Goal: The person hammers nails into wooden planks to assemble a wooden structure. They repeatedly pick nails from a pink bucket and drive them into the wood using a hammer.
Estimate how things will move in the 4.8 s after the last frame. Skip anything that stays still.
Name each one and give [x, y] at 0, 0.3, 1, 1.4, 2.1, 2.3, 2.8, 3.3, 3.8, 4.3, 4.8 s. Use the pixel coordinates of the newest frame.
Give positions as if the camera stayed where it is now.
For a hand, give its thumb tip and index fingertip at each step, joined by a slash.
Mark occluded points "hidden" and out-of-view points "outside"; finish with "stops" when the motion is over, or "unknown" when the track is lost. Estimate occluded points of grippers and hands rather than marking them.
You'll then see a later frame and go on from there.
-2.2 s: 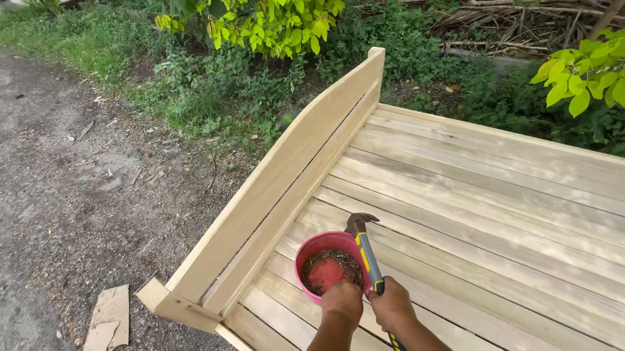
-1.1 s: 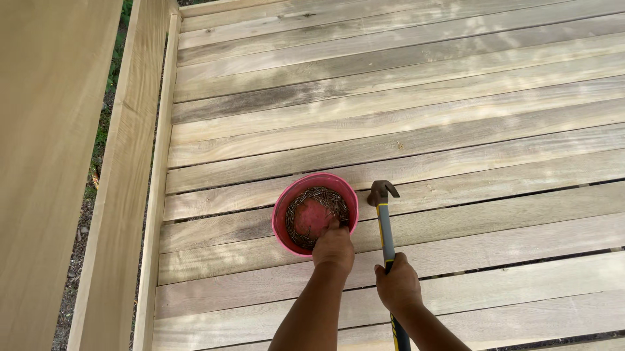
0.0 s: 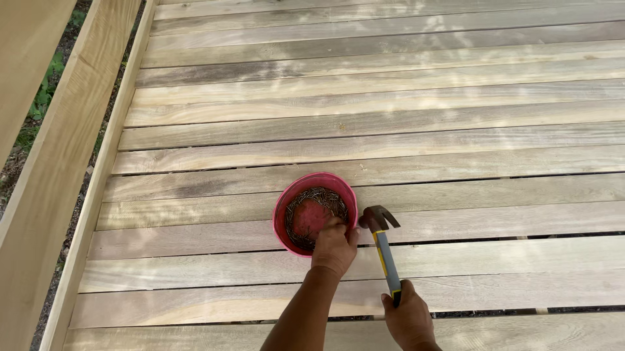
claw hammer with grey and yellow handle: [388, 265] [400, 271] [393, 273] [398, 273] [394, 266] [392, 264] [398, 269] [402, 295] [418, 335] outside outside
small metal nail: hidden hidden hidden hidden hidden hidden hidden [366, 295] [374, 336] outside outside
left hand: [355, 220]/[351, 223] [327, 218]/[333, 214] [326, 216]/[325, 207] [328, 229]/[322, 213] [330, 228]/[336, 217] [329, 227]/[336, 218] [344, 244]/[351, 236] [364, 294]/[365, 290] [377, 337]/[380, 334] outside outside
right hand: [381, 288]/[394, 291] [394, 295]/[407, 289] [393, 296]/[401, 292] [398, 295]/[406, 295] [397, 292]/[406, 291] [394, 288]/[402, 286] [392, 289]/[404, 282] [400, 331]/[409, 325] outside outside outside

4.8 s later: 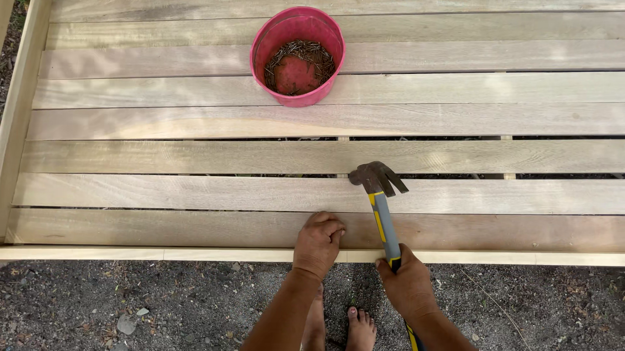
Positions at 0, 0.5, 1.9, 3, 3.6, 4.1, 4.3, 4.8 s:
claw hammer with grey and yellow handle: [385, 226] [389, 260] [390, 251] [388, 254] [383, 177] [387, 173] [387, 174] [384, 167]
small metal nail: [344, 231] [344, 232] [334, 193] hidden [333, 191] stops
left hand: [345, 225]/[347, 223] [347, 229]/[349, 228] [336, 201]/[336, 191] [321, 198]/[324, 200] [324, 173]/[324, 176] [316, 94]/[306, 96] [312, 133]/[313, 102] [317, 137]/[319, 133]
right hand: [378, 259]/[390, 253] [375, 284]/[395, 266] [384, 278]/[395, 277] [373, 270]/[389, 258] [375, 204]/[389, 207] [382, 196]/[393, 199] stops

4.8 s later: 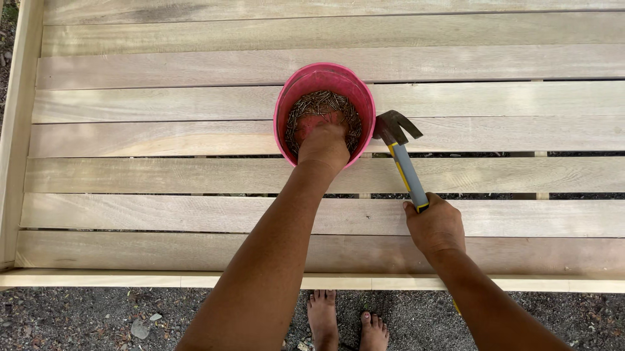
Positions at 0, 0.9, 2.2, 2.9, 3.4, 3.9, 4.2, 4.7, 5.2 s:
claw hammer with grey and yellow handle: [408, 175] [418, 205] [425, 273] [426, 279] [419, 293] [427, 292] [420, 281] [413, 282] [409, 280]
small metal nail: hidden [367, 198] [365, 243] hidden hidden [361, 244] stops
left hand: [338, 144]/[340, 139] [360, 194]/[358, 191] [360, 237]/[360, 237] [339, 234]/[337, 231] [337, 227]/[333, 222] [338, 225]/[331, 219] [337, 233]/[333, 224] [335, 227]/[328, 222] [335, 227]/[334, 221]
right hand: [405, 205]/[417, 210] [409, 238]/[424, 232] [420, 302]/[430, 292] [409, 304]/[422, 289] [397, 308]/[410, 285] [407, 307]/[418, 284] [414, 312]/[426, 292] [406, 311]/[422, 287] [406, 306]/[417, 287]

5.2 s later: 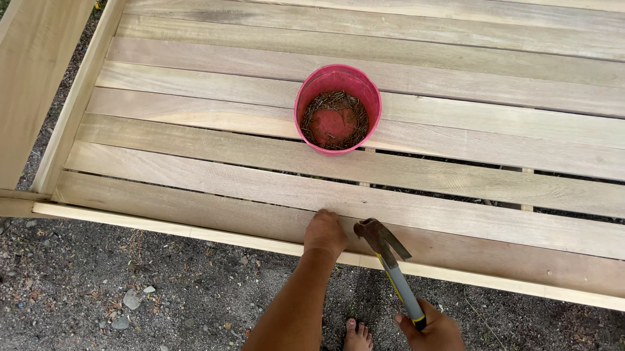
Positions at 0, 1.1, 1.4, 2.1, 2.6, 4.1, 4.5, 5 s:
pink bucket of nails: [338, 109] [338, 109] [338, 109] [338, 109] [338, 109] [344, 116] [304, 117] [306, 99]
claw hammer with grey and yellow handle: [401, 288] [413, 287] [398, 279] [400, 287] [417, 224] [416, 202] stops
left hand: [338, 228]/[338, 223] [337, 232]/[337, 234] [336, 230]/[336, 231] [334, 237]/[334, 237] [339, 236]/[336, 235] [370, 150]/[360, 104] [330, 131]/[306, 99] [328, 117]/[312, 84]
right hand: [395, 312]/[409, 297] [398, 306]/[407, 301] [396, 306]/[404, 301] [407, 309]/[413, 298] [401, 251]/[411, 250] [406, 219]/[412, 227] stops

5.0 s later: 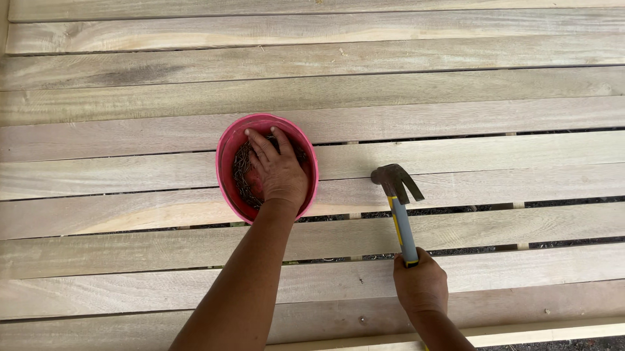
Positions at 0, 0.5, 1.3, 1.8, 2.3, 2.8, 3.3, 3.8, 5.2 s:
claw hammer with grey and yellow handle: [403, 230] [398, 228] [394, 217] [400, 246] [399, 252] [403, 276] [403, 272] [392, 274] [406, 196]
small metal nail: hidden hidden [285, 178] [346, 227] [351, 230] stops
left hand: [294, 158]/[268, 125] [301, 160]/[305, 156] [277, 171]/[283, 166] [339, 218]/[341, 216] [343, 222]/[344, 221] [346, 226]/[346, 223] [336, 227]/[332, 219] [330, 222]/[313, 210] [292, 167]/[290, 138]
right hand: [397, 254]/[404, 259] [392, 251]/[397, 257] [386, 249]/[399, 244] [397, 277]/[408, 270] [396, 281]/[406, 274] [399, 304]/[408, 292] [398, 298]/[406, 290] [389, 299]/[399, 282] [397, 226]/[408, 227]

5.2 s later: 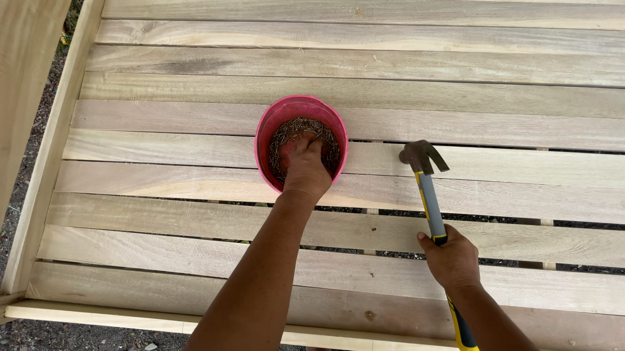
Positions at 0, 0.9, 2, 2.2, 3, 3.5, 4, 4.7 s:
claw hammer with grey and yellow handle: [431, 208] [430, 212] [428, 213] [426, 214] [423, 231] [408, 247] [423, 240] [407, 248]
small metal nail: hidden hidden [347, 163] [385, 200] [370, 194] [368, 197] hidden hidden
left hand: [320, 166]/[322, 138] [298, 159]/[306, 149] [344, 169]/[345, 167] [382, 198]/[383, 197] [370, 195]/[369, 194] [368, 197]/[367, 196] [351, 197]/[347, 193] [351, 198]/[346, 188]
right hand: [418, 236]/[430, 239] [422, 237]/[432, 241] [418, 237]/[427, 239] [416, 239]/[425, 241] [415, 261]/[426, 263] [404, 277]/[415, 271] [413, 270]/[424, 270] [405, 273]/[414, 272]

